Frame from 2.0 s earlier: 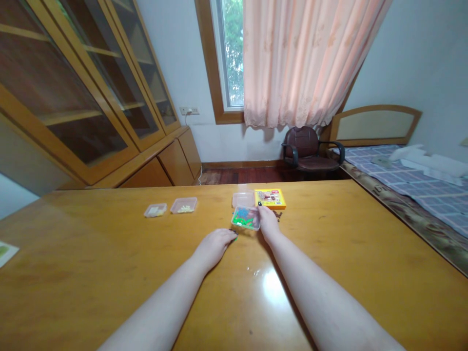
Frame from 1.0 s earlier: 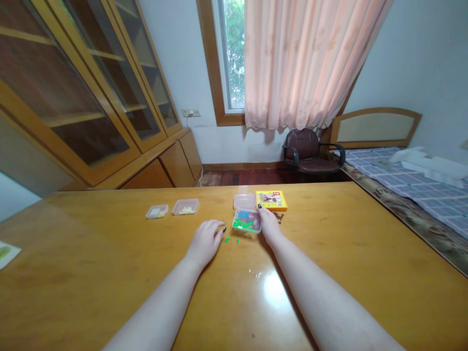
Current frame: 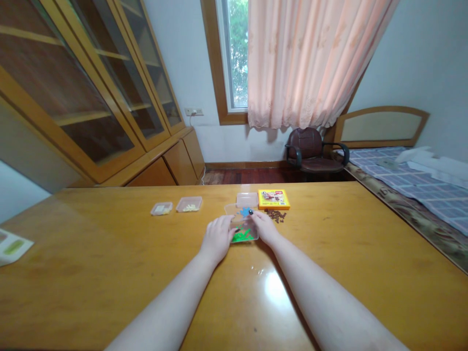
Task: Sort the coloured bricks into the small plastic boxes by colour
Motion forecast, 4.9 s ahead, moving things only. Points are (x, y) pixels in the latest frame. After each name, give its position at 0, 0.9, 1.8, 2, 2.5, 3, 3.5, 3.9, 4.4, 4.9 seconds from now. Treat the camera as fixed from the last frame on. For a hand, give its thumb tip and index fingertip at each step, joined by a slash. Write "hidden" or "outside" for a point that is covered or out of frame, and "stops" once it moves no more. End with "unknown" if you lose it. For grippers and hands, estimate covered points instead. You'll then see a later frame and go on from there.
clear plastic box with green bricks: (244, 231) (250, 218) (248, 220) (244, 231) (250, 219) (246, 231) (251, 217) (250, 218) (250, 219) (246, 227)
small green brick: (241, 234) (241, 234) (241, 234) (241, 234) (241, 234) hidden hidden hidden (231, 231) (228, 226)
left hand: (232, 226)/(232, 220) (226, 233)/(217, 233) (227, 227)/(226, 234) (229, 226)/(227, 231) (235, 240)/(229, 243) (236, 231)/(235, 226) (240, 241)/(244, 230) (235, 235)/(237, 235) (231, 233)/(229, 230) (228, 227)/(226, 226)
right hand: (250, 214)/(248, 219) (262, 206)/(257, 210) (260, 207)/(256, 211) (250, 213)/(249, 218) (262, 207)/(257, 210) (251, 213)/(248, 218) (264, 206)/(260, 209) (264, 204)/(260, 210) (263, 206)/(259, 211) (253, 210)/(251, 216)

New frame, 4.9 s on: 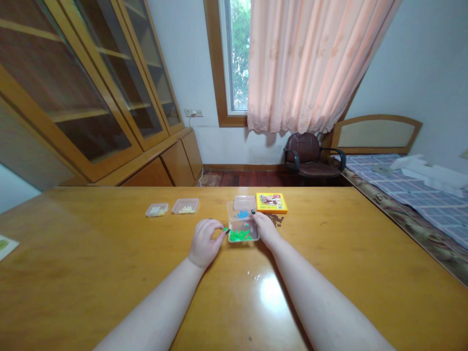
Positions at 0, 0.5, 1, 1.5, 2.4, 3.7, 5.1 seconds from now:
clear plastic box with green bricks: (244, 230) (243, 230) (240, 228) (241, 231) (236, 229) (236, 225) (215, 214)
left hand: (225, 230)/(223, 230) (236, 243)/(222, 210) (232, 241)/(222, 210) (234, 243)/(226, 220) (228, 228)/(227, 214) stops
right hand: (251, 214)/(249, 219) (250, 213)/(246, 218) (257, 211)/(242, 209) (253, 211)/(242, 216) (242, 227)/(243, 216) (242, 223)/(240, 218) (244, 219)/(243, 221)

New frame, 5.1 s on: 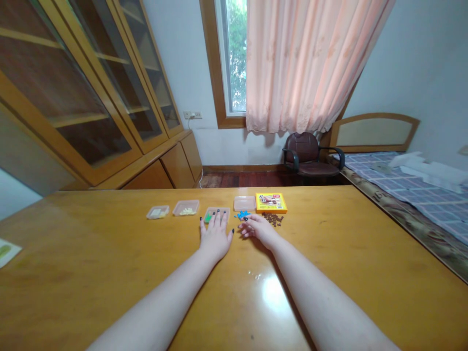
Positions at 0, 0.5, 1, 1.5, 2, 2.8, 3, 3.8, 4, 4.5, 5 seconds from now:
clear plastic box with green bricks: (216, 215) (212, 207) stops
empty clear plastic box: (244, 203) (244, 203) (241, 204) (239, 203) (239, 201) (239, 201) (239, 200) (245, 218) (240, 218) (243, 216) (245, 216)
pile of small blue bricks: (244, 215) (244, 215) (244, 215) (248, 221) (246, 228) (242, 239) stops
left hand: (231, 230)/(227, 213) (231, 215)/(222, 199) (236, 218)/(235, 206) (251, 232)/(251, 214) (255, 232)/(255, 215) (233, 216)/(233, 202) (236, 209)/(236, 195) (239, 227)/(238, 212) (234, 224)/(233, 209) (235, 218)/(234, 206) (241, 221)/(238, 208)
right hand: (244, 220)/(244, 221) (243, 221)/(243, 222) (249, 214)/(247, 217) (265, 207)/(259, 208) (267, 207)/(260, 209) (266, 207)/(260, 211) (266, 207)/(260, 210) (262, 209)/(256, 212) (259, 211)/(255, 211) (245, 223)/(248, 209) (251, 220)/(251, 211)

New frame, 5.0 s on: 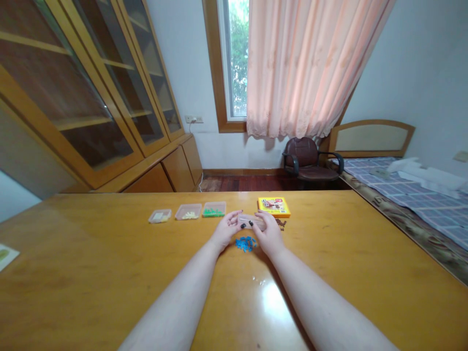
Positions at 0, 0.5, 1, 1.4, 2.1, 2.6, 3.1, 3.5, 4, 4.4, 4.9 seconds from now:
left hand: (244, 225)/(241, 212) (245, 224)/(236, 206) (246, 223)/(240, 208) (243, 221)/(239, 207) (250, 230)/(240, 209) (240, 221)/(236, 204) (243, 224)/(238, 204) (245, 226)/(239, 206) (246, 225)/(232, 202) stops
right hand: (254, 224)/(255, 215) (256, 222)/(255, 213) (256, 221)/(255, 213) (255, 223)/(257, 209) (261, 219)/(263, 208) (250, 228)/(253, 211) (251, 228)/(254, 213) (251, 229)/(252, 215) (252, 228)/(257, 210) (252, 227)/(254, 211) (251, 227)/(254, 213)

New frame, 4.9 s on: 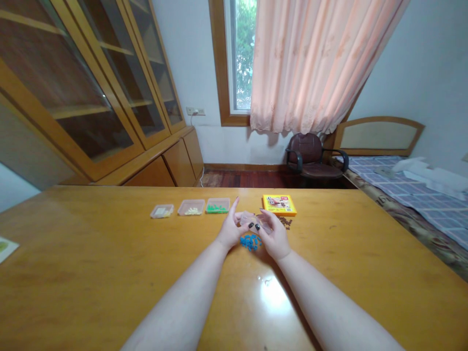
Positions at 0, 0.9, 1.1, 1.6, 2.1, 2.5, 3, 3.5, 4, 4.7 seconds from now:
empty clear plastic box: (250, 220) (249, 218) (249, 219) (254, 224) (252, 218) (254, 216) (265, 213) stops
left hand: (252, 225)/(237, 199) (252, 221)/(245, 205) (253, 220)/(242, 203) (257, 228)/(244, 203) (240, 211)/(240, 202) (243, 211)/(242, 205) (248, 222)/(251, 220) (252, 233)/(253, 234) (253, 232)/(253, 233) (253, 236)/(252, 233)
right hand: (258, 226)/(261, 211) (260, 226)/(261, 211) (261, 225)/(260, 210) (271, 215)/(276, 202) (276, 211)/(270, 210) (273, 211)/(271, 209) (274, 212)/(269, 212) (274, 212)/(271, 216) stops

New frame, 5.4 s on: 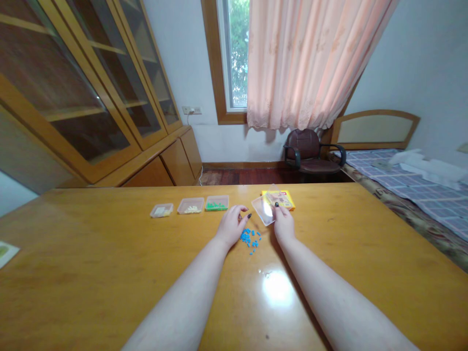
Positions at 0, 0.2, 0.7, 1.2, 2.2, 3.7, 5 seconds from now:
pile of small blue bricks: (250, 239) (254, 239) (257, 237) (252, 233) (243, 225) stops
left hand: (247, 217)/(248, 211) (261, 251)/(257, 218) (264, 248)/(266, 226) (259, 236)/(254, 217) (246, 238)/(247, 236) (250, 232)/(247, 229) (244, 237)/(242, 232)

